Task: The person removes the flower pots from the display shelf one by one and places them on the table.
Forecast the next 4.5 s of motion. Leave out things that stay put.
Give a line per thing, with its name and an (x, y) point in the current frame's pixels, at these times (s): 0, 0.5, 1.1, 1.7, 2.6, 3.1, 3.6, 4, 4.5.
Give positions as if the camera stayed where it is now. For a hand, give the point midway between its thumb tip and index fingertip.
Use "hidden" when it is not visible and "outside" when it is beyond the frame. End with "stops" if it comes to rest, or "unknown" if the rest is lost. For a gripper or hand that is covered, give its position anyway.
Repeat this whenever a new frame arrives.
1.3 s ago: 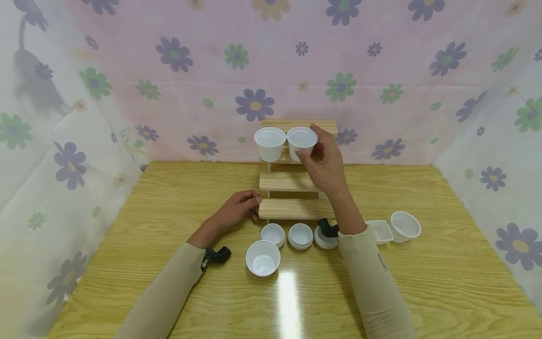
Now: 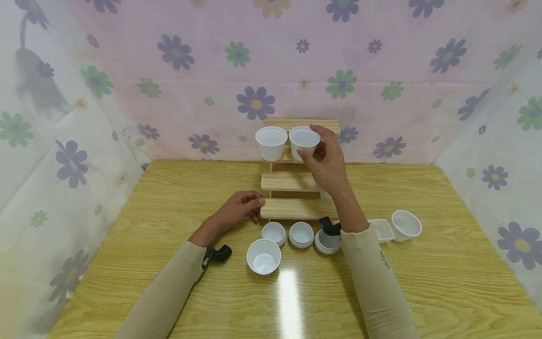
white round plastic flower pot: (304, 143) (304, 143) (306, 141) (310, 143) (308, 168) (306, 189) (309, 217) (308, 237) (304, 254)
right hand: (299, 139) (300, 139) (302, 137) (307, 138) (304, 166) (301, 188) (302, 215) (299, 237) (294, 256)

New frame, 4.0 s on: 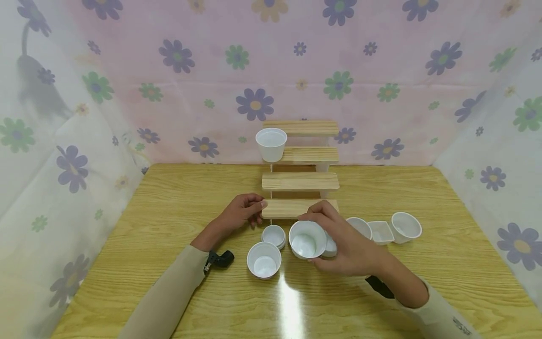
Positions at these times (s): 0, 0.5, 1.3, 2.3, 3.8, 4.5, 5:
white round plastic flower pot: (307, 240) (303, 256) (303, 266) stops
right hand: (298, 240) (294, 259) (296, 270) (293, 269) (283, 215) (279, 207) (278, 204)

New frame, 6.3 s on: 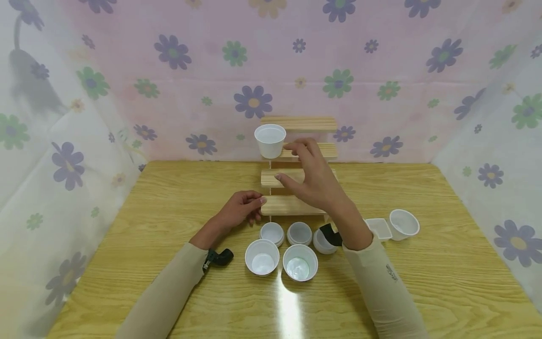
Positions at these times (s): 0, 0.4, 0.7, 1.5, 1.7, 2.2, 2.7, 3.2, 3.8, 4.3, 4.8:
white round plastic flower pot: (270, 140) (270, 140) (270, 140) (270, 140) (270, 140) (269, 139) (271, 140) (276, 145) (284, 153) (290, 163) (295, 173)
right hand: (275, 163) (274, 157) (274, 152) (262, 134) (260, 132) (260, 133) (263, 135) (268, 140) (276, 149) (281, 160) (285, 169)

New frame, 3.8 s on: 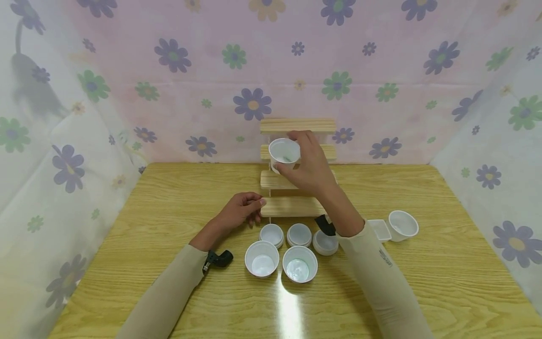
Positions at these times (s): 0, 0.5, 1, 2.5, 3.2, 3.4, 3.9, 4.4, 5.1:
white round plastic flower pot: (284, 154) (289, 165) (294, 174) (315, 203) (324, 219) (326, 223) (333, 237) (338, 253) (337, 267)
right hand: (276, 151) (281, 161) (285, 171) (305, 200) (314, 216) (315, 220) (322, 235) (326, 250) (326, 268)

